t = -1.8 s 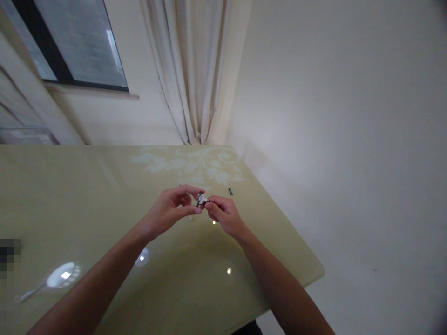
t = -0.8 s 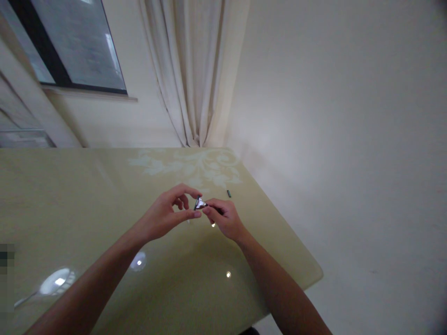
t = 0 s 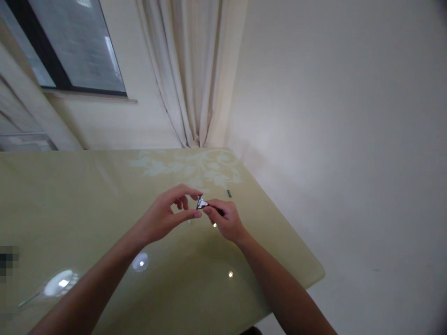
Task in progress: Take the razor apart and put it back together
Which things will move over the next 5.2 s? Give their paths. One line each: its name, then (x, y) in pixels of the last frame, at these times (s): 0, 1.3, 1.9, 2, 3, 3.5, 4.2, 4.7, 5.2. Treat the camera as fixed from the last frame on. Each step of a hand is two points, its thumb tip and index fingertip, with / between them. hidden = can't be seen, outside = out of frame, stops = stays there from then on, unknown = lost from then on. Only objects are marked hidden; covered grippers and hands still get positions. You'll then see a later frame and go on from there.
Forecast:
black and silver razor handle: (210, 206) (242, 190) (241, 189) (240, 190) (241, 194) stops
green razor blade cartridge: (229, 194) (229, 194) (229, 194) (229, 194) (225, 192) (191, 210) (189, 222) (190, 223) (193, 228)
white toothbrush with dark bristles: hidden (183, 200) (184, 203) (184, 200) (252, 181) (210, 197) (202, 209) (202, 210) (200, 213)
left hand: (202, 212)/(203, 195) (184, 219)/(191, 223) (192, 210)/(182, 220) (187, 210)/(182, 219) (227, 197)/(223, 188) (194, 216)/(189, 203) (190, 229)/(186, 213) (192, 231)/(185, 222) (194, 233)/(193, 218)
right hand: (204, 208)/(198, 210) (239, 190)/(237, 192) (237, 189)/(239, 192) (239, 188)/(243, 188) (252, 176)/(247, 189) (202, 197)/(200, 207) (189, 215)/(192, 221) (191, 219)/(196, 223) (187, 224)/(194, 228)

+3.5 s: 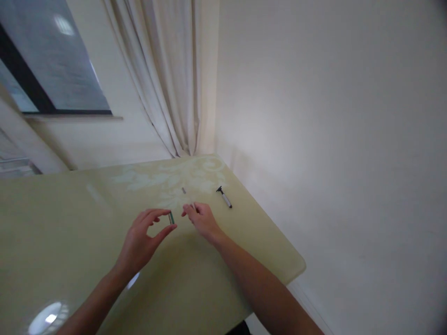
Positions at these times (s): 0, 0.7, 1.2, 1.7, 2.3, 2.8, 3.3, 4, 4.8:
green razor blade cartridge: (171, 219) (170, 230) (171, 232) (174, 237) (157, 226) (157, 228) (155, 225) (157, 228) (154, 225)
white toothbrush with dark bristles: (193, 204) (184, 217) (183, 218) (181, 221) (181, 221) (176, 225) (174, 225) stops
left hand: (175, 224)/(170, 212) (172, 238)/(167, 222) (173, 240)/(166, 232) (176, 242)/(174, 227) (160, 231)/(159, 220) stops
right hand: (184, 205)/(183, 216) (170, 225)/(175, 230) (172, 228)/(178, 232) (168, 234)/(177, 237) (179, 221)/(177, 229) (176, 226)/(178, 234) stops

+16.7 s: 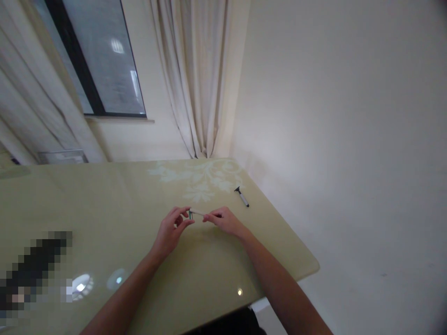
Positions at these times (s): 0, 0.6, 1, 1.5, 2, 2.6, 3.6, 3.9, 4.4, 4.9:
green razor blade cartridge: (191, 214) (189, 213) (191, 216) (189, 214) (187, 212) (186, 212) (227, 200) stops
white toothbrush with dark bristles: (205, 215) (204, 219) (205, 212) (203, 214) (205, 213) (206, 215) (251, 185) (253, 189) (253, 192) (252, 192)
left hand: (191, 218)/(191, 209) (191, 218)/(192, 209) (191, 218)/(191, 209) (191, 218)/(190, 208) (189, 216)/(188, 207) (188, 216)/(187, 207) (228, 204)/(226, 198) (230, 204)/(228, 199) (231, 205)/(228, 201) (231, 206)/(228, 204)
right hand: (203, 217)/(203, 223) (203, 220)/(203, 228) (204, 214)/(203, 225) (200, 217)/(201, 226) (199, 216)/(201, 226) (200, 214)/(202, 223) (247, 192)/(245, 189) (251, 195)/(248, 195) (254, 199)/(250, 198) (254, 199)/(250, 199)

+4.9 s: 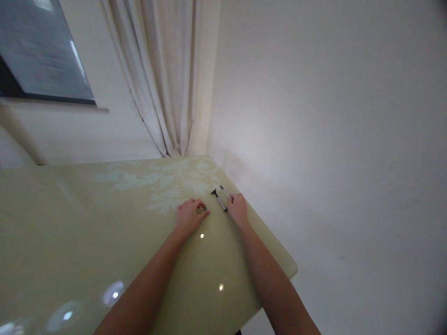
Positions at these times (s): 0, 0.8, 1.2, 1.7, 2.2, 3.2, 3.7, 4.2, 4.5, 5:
black and silver razor handle: (219, 200) (219, 200) (219, 200) (219, 200) (219, 200) (218, 197) (219, 198) (176, 206) (142, 217) (140, 222)
green razor blade cartridge: (205, 207) (205, 205) (205, 204) (205, 204) (205, 204) (182, 206) (100, 235) (105, 233) (108, 232) (110, 231)
left hand: (207, 211)/(204, 208) (206, 209)/(206, 208) (200, 206)/(200, 211) (168, 241)/(159, 258) (168, 238)/(166, 249) (182, 210)/(181, 206) (100, 240)/(101, 233) unknown
right hand: (232, 200)/(228, 199) (233, 201)/(229, 200) (221, 196)/(217, 192) (172, 245)/(180, 243) (214, 202)/(215, 197) (219, 199)/(218, 198) (221, 199)/(222, 200) (178, 211)/(177, 210) (143, 223)/(144, 221) (184, 199)/(187, 202)

